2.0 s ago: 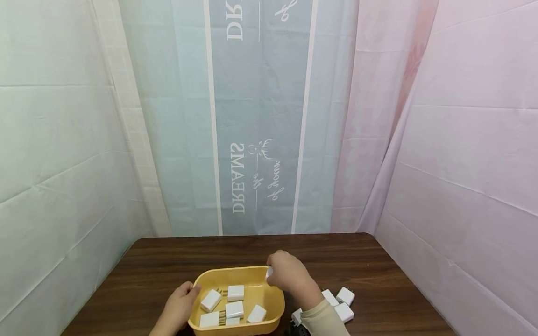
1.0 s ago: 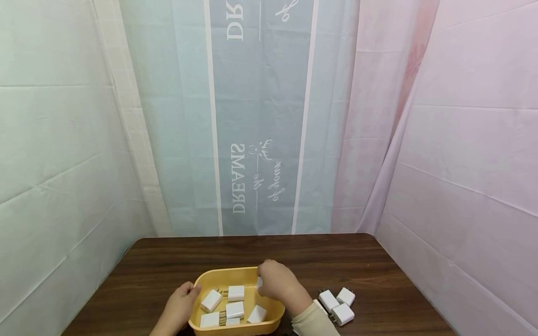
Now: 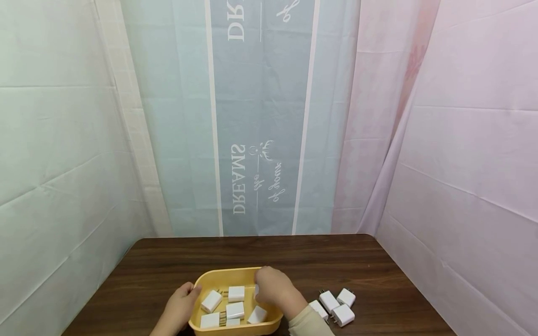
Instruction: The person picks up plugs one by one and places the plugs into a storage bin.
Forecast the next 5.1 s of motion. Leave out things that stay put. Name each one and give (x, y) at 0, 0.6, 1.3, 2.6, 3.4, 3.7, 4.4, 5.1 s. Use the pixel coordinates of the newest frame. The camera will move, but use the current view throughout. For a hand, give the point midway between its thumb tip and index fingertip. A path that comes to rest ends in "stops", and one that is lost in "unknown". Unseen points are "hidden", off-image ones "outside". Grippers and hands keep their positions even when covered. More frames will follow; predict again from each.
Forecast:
right hand: (263, 296) (264, 301) (263, 301) (255, 305) (254, 304) (254, 304) (256, 291) (267, 279)

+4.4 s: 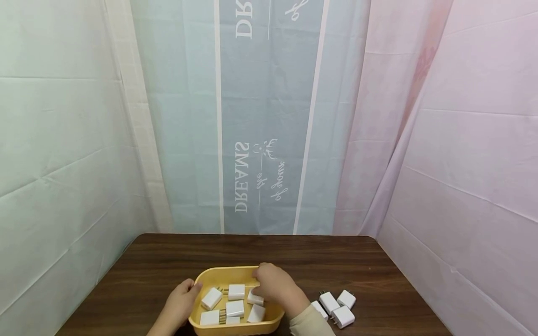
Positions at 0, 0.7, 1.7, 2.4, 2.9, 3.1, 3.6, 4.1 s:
right hand: (256, 290) (268, 278) (287, 293) (299, 310) (303, 323) (304, 327) (307, 325) (302, 320)

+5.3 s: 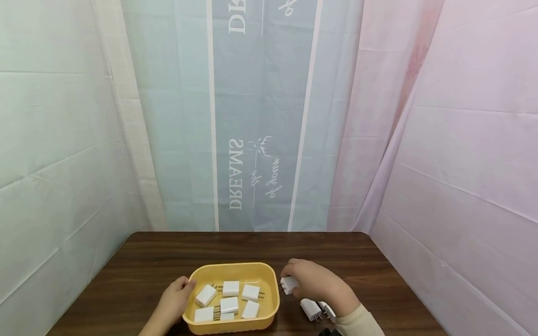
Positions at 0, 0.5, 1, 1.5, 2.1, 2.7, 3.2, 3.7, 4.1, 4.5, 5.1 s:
white charger plug: (290, 284) (276, 283) (267, 291) (264, 296) (261, 303) (260, 305) (260, 305) (261, 307) stops
right hand: (293, 291) (276, 290) (268, 298) (265, 303) (263, 310) (263, 313) (264, 312) (264, 312) (265, 310) (265, 307) (269, 301)

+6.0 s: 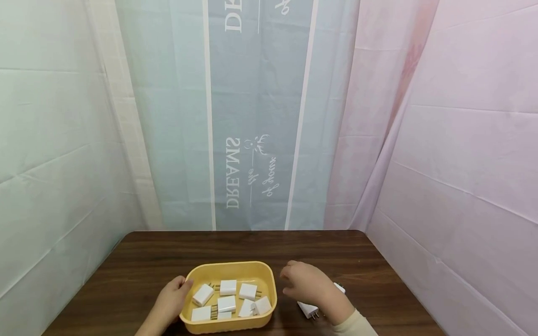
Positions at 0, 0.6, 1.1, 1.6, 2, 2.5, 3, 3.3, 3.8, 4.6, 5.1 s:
white charger plug: (308, 309) (308, 309) (307, 307) (306, 308) (304, 308) (303, 309) (300, 301) (295, 295) (286, 281) (263, 272) (258, 276)
right hand: (287, 292) (301, 300) (309, 307) (310, 309) (309, 312) (310, 312) (308, 305) (303, 300) (291, 286) (269, 278) (263, 280)

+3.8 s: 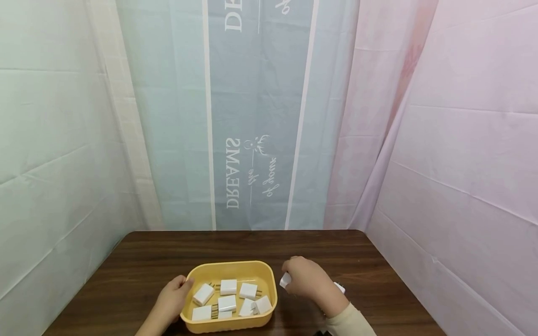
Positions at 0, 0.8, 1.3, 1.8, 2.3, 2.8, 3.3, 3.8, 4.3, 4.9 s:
white charger plug: (286, 281) (264, 272) (258, 275) (254, 279) (251, 283) hidden hidden hidden hidden (258, 285)
right hand: (291, 285) (269, 277) (263, 280) (261, 286) (259, 288) (260, 289) (259, 290) (259, 289) (259, 287) (260, 283)

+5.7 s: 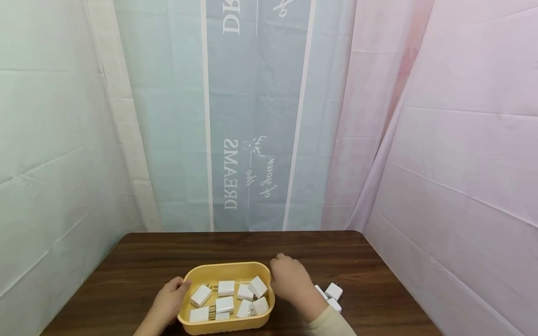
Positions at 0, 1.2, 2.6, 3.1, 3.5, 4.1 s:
white charger plug: (320, 292) hidden hidden (293, 279) (280, 279) (246, 288)
right hand: (278, 279) (310, 290) (314, 288) (302, 285) (286, 284) (251, 294)

